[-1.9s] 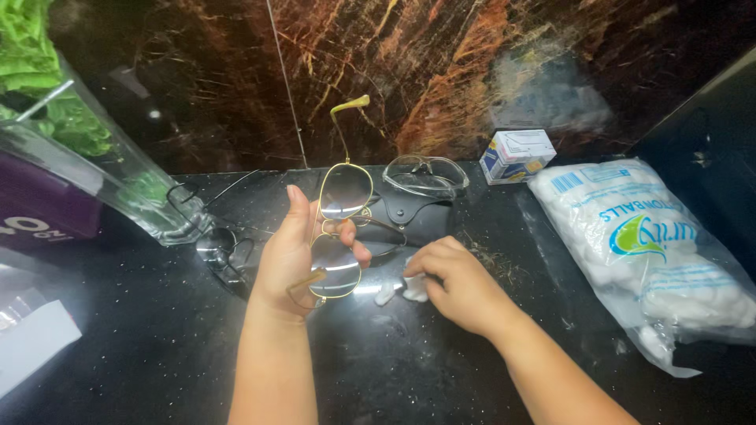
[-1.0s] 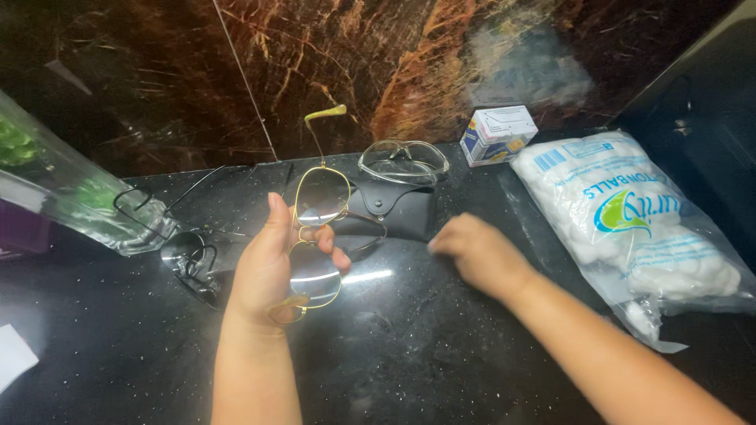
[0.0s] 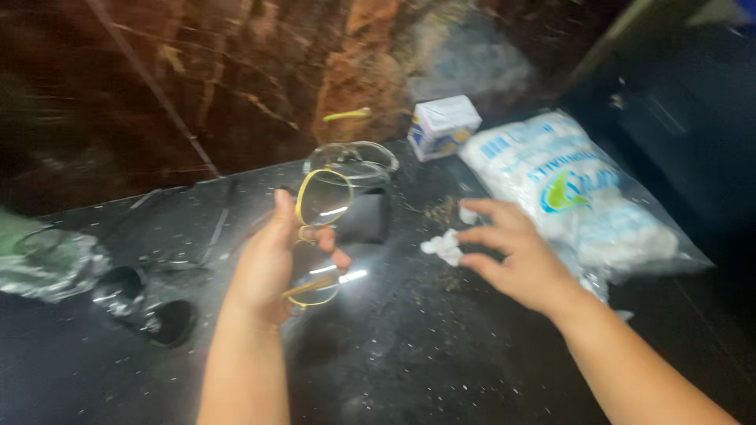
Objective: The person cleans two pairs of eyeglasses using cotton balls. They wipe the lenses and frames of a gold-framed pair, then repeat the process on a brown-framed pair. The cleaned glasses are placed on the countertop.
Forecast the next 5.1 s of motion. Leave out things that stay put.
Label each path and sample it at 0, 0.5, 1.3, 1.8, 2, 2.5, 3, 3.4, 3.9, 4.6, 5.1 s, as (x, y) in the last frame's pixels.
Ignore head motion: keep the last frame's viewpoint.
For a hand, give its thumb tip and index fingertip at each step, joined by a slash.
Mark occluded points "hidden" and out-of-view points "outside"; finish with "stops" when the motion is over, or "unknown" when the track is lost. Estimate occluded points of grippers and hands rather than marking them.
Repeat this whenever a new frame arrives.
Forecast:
gold-framed sunglasses: (317, 235) (343, 232) (347, 238) (401, 246) (427, 262) (414, 269) (365, 266) (308, 242) (280, 227) (284, 232) (278, 227)
white cotton ball: hidden hidden hidden hidden hidden hidden (606, 263) (640, 222) (260, 166) (240, 197) (241, 163)
left hand: (279, 192)/(329, 210) (312, 187)/(354, 212) (319, 196)/(360, 214) (384, 204)/(406, 238) (414, 218)/(438, 250) (400, 226)/(426, 254) (336, 224)/(377, 252) (273, 219)/(311, 228) (272, 238)/(290, 206) (280, 236)/(293, 211) (275, 234)/(287, 213)
right hand: (466, 264)/(461, 242) (633, 282)/(638, 272) (596, 282)/(595, 249) (600, 288)/(610, 277) (593, 287)/(601, 279) (577, 261)/(598, 257) (605, 263)/(619, 258) (627, 235)/(630, 217) (282, 178)/(270, 162) (254, 193)/(251, 190) (256, 180)/(255, 172)

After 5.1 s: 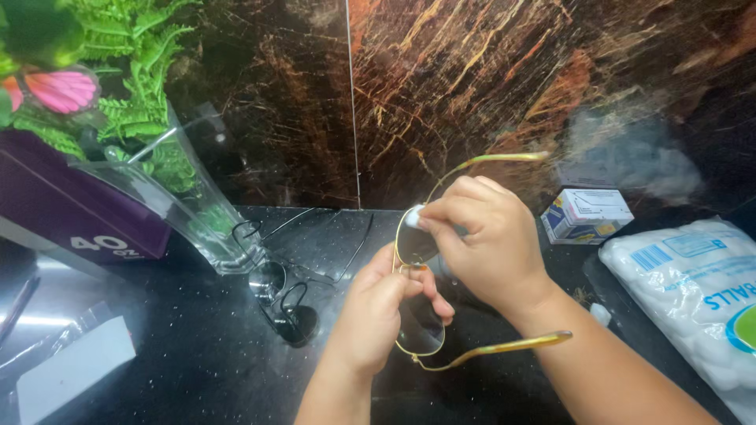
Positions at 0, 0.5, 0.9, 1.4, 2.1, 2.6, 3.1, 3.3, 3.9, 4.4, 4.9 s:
gold-framed sunglasses: (417, 276) (416, 278) (415, 279) (407, 282) (355, 244) (378, 232) (419, 241) (441, 256) (436, 274) (416, 272) (410, 268)
white cotton ball: (415, 217) (400, 245) (426, 228) (397, 249) (449, 277) (454, 241) (484, 194) (475, 184) (407, 197) (410, 251) (381, 219)
left hand: (414, 282)/(428, 266) (410, 284)/(429, 262) (412, 284)/(427, 267) (403, 285)/(418, 267) (363, 246)/(358, 229) (394, 246)/(365, 208) (441, 274)/(391, 218) (417, 261)/(418, 239) (442, 281)/(462, 277) (423, 272)/(441, 268) (416, 273)/(434, 279)
right hand: (421, 235)/(424, 228) (416, 242)/(412, 240) (437, 238)/(439, 234) (418, 239)/(414, 238) (465, 272)/(451, 268) (469, 248)/(468, 242) (495, 197)/(502, 193) (486, 185)/(492, 181) (422, 197)/(422, 192) (422, 259)/(419, 255) (388, 225)/(394, 216)

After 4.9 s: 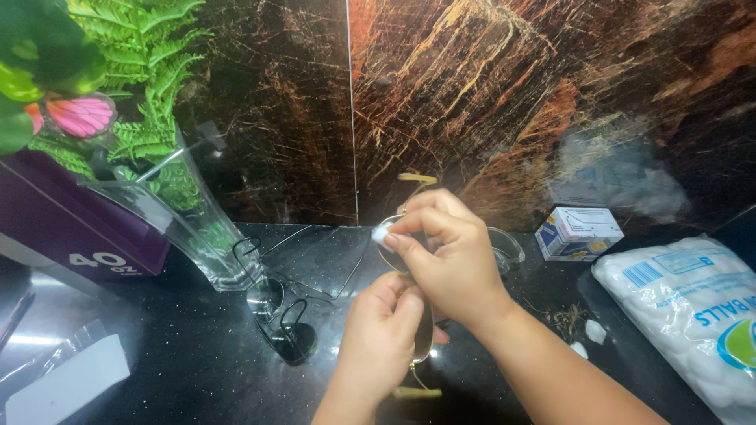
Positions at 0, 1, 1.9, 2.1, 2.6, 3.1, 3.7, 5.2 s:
gold-framed sunglasses: (410, 283) (398, 280) (405, 282) (397, 280) (417, 287) (475, 281) (467, 247) (423, 279)
white cotton ball: (383, 235) (379, 248) (395, 227) (392, 256) (405, 223) (495, 186) (497, 170) (443, 207)
left hand: (417, 288)/(434, 294) (409, 287)/(422, 287) (411, 292)/(428, 283) (407, 285)/(421, 283) (425, 290)/(443, 290) (377, 261)/(447, 279) (473, 260)/(463, 239) (420, 274)/(436, 264)
right hand: (390, 242)/(395, 232) (387, 250)/(390, 240) (403, 239)/(409, 231) (403, 262)/(407, 254) (417, 237)/(420, 226) (510, 178)/(495, 183) (519, 160)/(499, 162) (451, 222)/(452, 208)

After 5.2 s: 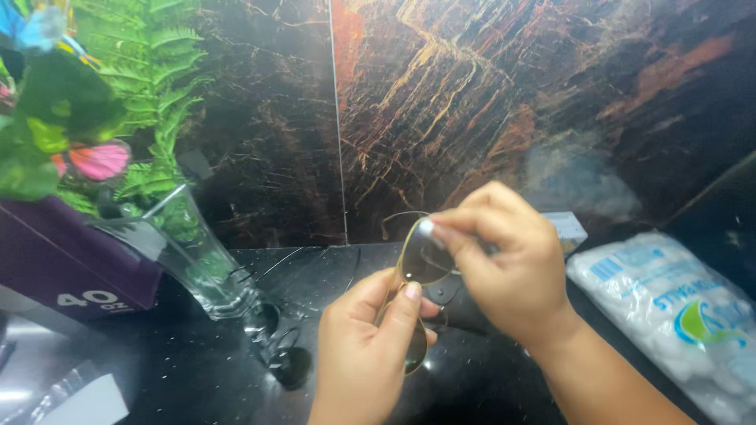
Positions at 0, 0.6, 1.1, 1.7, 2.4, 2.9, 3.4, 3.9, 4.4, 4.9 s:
gold-framed sunglasses: (415, 292) (365, 298) (372, 300) (379, 299) (391, 306) (363, 270) (397, 286) (372, 312) (362, 309) (353, 296)
white cotton ball: (426, 228) (380, 259) (382, 261) (365, 273) (414, 242) (414, 320) (454, 256) (390, 260) (350, 261) (337, 288)
left hand: (412, 287)/(424, 277) (358, 291)/(378, 287) (365, 293)/(384, 283) (385, 297)/(401, 280) (382, 302)/(398, 295) (359, 271)/(357, 243) (355, 343)/(351, 336) (393, 322)/(402, 314) (377, 311)/(375, 309) (370, 308)/(375, 297)
right hand: (434, 240)/(433, 229) (392, 263)/(393, 255) (398, 264)/(395, 252) (377, 264)/(378, 253) (426, 253)/(427, 244) (427, 322)/(416, 316) (462, 253)/(456, 253) (391, 261)/(382, 255) (364, 264)/(360, 259) (344, 289)/(342, 280)

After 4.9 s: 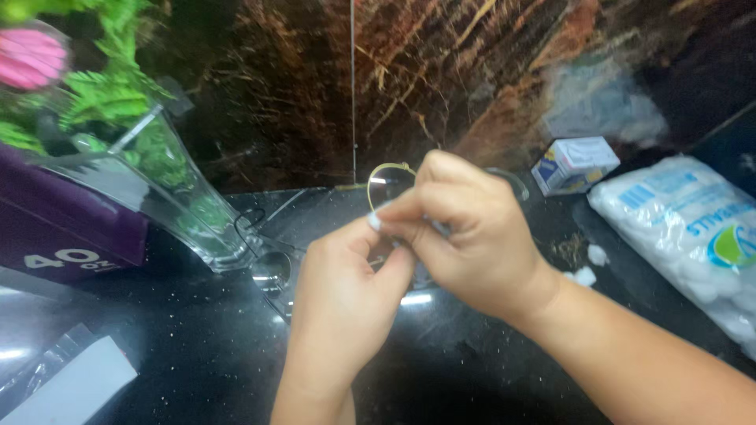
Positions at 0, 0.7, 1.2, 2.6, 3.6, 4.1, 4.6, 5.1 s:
gold-framed sunglasses: (390, 230) (377, 228) (380, 236) (377, 237) (380, 243) (386, 235) (389, 237) (379, 260)
white cotton ball: (376, 220) (365, 223) (381, 216) (373, 216) (384, 231) (375, 225) (412, 193) (468, 128)
left hand: (414, 243)/(416, 231) (402, 237)/(406, 238) (410, 240)/(411, 231) (412, 242)/(411, 234) (406, 252)/(408, 233) (413, 252)/(424, 217) (430, 246)/(430, 228) (393, 265)/(405, 257)
right hand: (383, 220)/(383, 209) (375, 228)/(375, 220) (390, 225)/(390, 216) (384, 225)/(385, 221) (392, 241)/(396, 230) (372, 229)/(376, 220) (415, 198)/(426, 188) (484, 123)/(475, 112)

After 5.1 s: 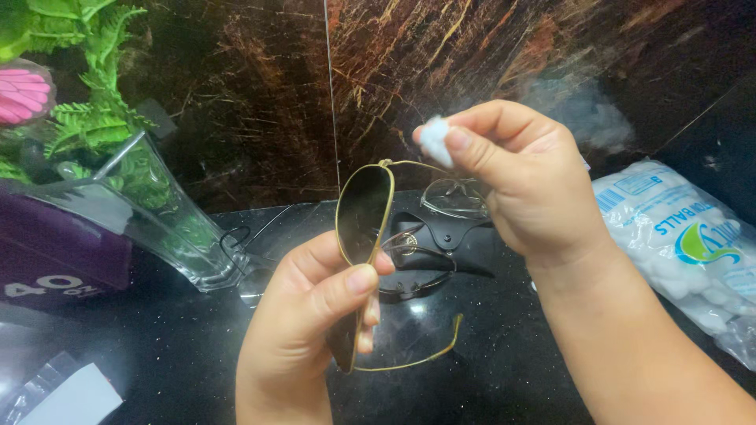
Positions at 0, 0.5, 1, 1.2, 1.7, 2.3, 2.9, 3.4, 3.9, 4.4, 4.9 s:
gold-framed sunglasses: (360, 266) (353, 268) (329, 255) (340, 255) (375, 242) (371, 247) (345, 231) (314, 216) (293, 220) (289, 222) (246, 230)
white cotton ball: (436, 141) (409, 172) (430, 235) (440, 229) (404, 229) (396, 196) (384, 251) (374, 281) (380, 281) (356, 302) (431, 232)
left hand: (373, 269)/(385, 262) (369, 277)/(377, 265) (332, 257)/(353, 247) (353, 252)/(369, 241) (374, 237)/(405, 233) (373, 237)/(399, 243) (351, 218)/(368, 205) (305, 206)/(328, 190) (261, 202)/(300, 194) (256, 205)/(295, 199) (207, 207)/(246, 202)
right hand: (449, 136)/(441, 127) (415, 178)/(407, 157) (441, 237)/(433, 223) (443, 227)/(437, 216) (416, 243)/(420, 223) (402, 197)/(402, 186) (395, 264)/(394, 252) (378, 293)/(381, 286) (393, 290)/(390, 284) (369, 309)/(358, 290) (442, 235)/(432, 230)

